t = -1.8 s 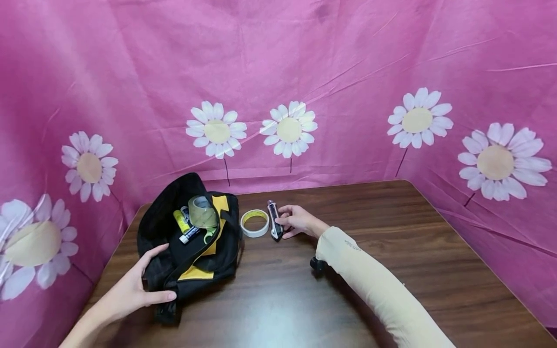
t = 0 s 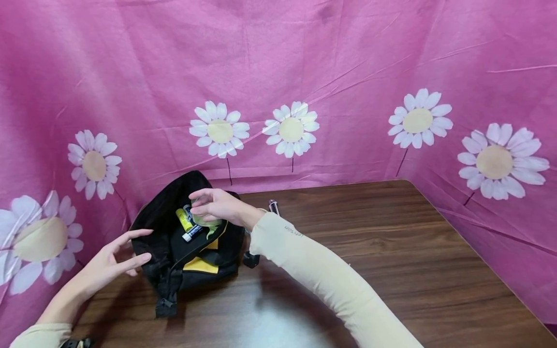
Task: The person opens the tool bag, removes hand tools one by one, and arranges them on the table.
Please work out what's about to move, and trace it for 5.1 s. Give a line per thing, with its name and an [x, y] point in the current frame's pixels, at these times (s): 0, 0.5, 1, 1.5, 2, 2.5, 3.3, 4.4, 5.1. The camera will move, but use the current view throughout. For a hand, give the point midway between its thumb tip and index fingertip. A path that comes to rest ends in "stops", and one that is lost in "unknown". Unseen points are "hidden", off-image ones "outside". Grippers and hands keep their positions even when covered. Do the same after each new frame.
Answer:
roll of clear packing tape: [206, 215] [206, 214] [204, 212] [202, 215] [198, 223] [195, 224] [192, 234] [212, 209] [292, 193]
right hand: [191, 206] [194, 203] [202, 209] [203, 216] [201, 219] [204, 218] [204, 226] [224, 195] [306, 184]

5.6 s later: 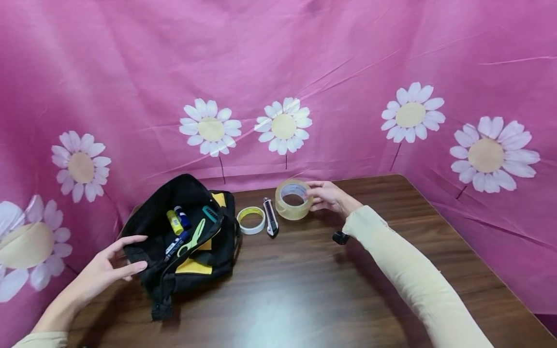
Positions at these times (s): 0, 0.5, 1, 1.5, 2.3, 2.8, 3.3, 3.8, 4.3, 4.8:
right hand: [310, 192] [310, 194] [309, 192] [307, 193] [310, 190] [293, 179] [230, 179] [168, 207] [188, 217] [205, 216]

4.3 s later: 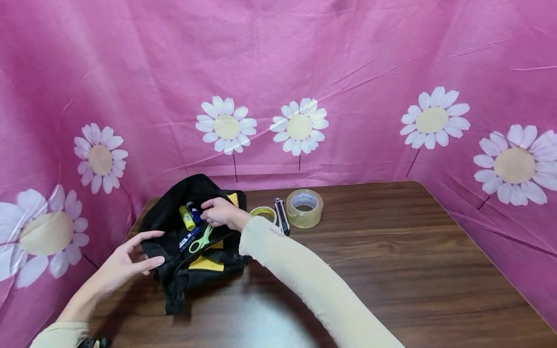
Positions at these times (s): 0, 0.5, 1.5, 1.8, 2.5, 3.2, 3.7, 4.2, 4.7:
teal box cutter: [220, 208] [219, 206] [217, 217] [210, 217] [206, 226] [203, 221] [197, 224] [198, 210] [231, 191]
right hand: [202, 214] [218, 214] [209, 206] [215, 217] [212, 232] [202, 226] [194, 228] [193, 208] [226, 185]

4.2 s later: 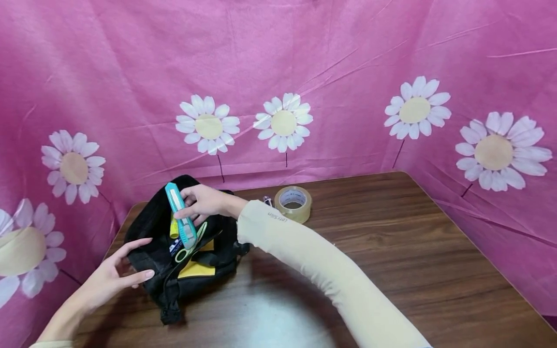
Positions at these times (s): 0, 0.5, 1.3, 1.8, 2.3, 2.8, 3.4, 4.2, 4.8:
teal box cutter: [181, 216] [213, 195] [318, 185] [323, 198] [320, 206] stops
right hand: [176, 213] [208, 188] [320, 174] [328, 191] [324, 198] [323, 199] [323, 197] [330, 184] [298, 149]

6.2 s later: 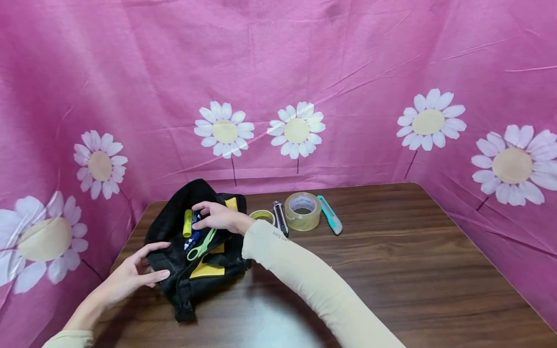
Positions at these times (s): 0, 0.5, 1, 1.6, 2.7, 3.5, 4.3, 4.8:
light green scissors: [203, 246] [201, 249] [200, 251] [200, 253] [194, 250] [193, 246] [225, 224] [291, 235]
right hand: [194, 220] [200, 230] [206, 233] [203, 241] [196, 243] [186, 236] [218, 197] [281, 210]

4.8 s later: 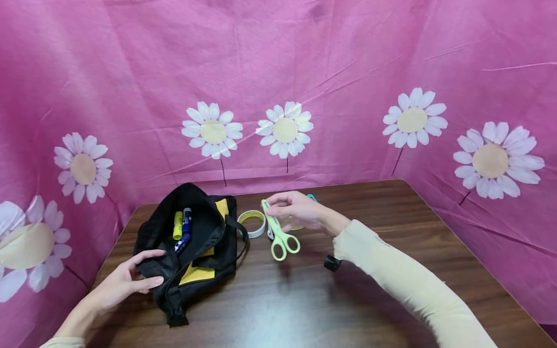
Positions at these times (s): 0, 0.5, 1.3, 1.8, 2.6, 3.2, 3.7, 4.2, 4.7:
light green scissors: [279, 234] [341, 221] stops
right hand: [270, 210] [334, 203] [343, 202] [343, 203] [342, 200] [344, 195] [311, 175] [255, 176] [207, 192]

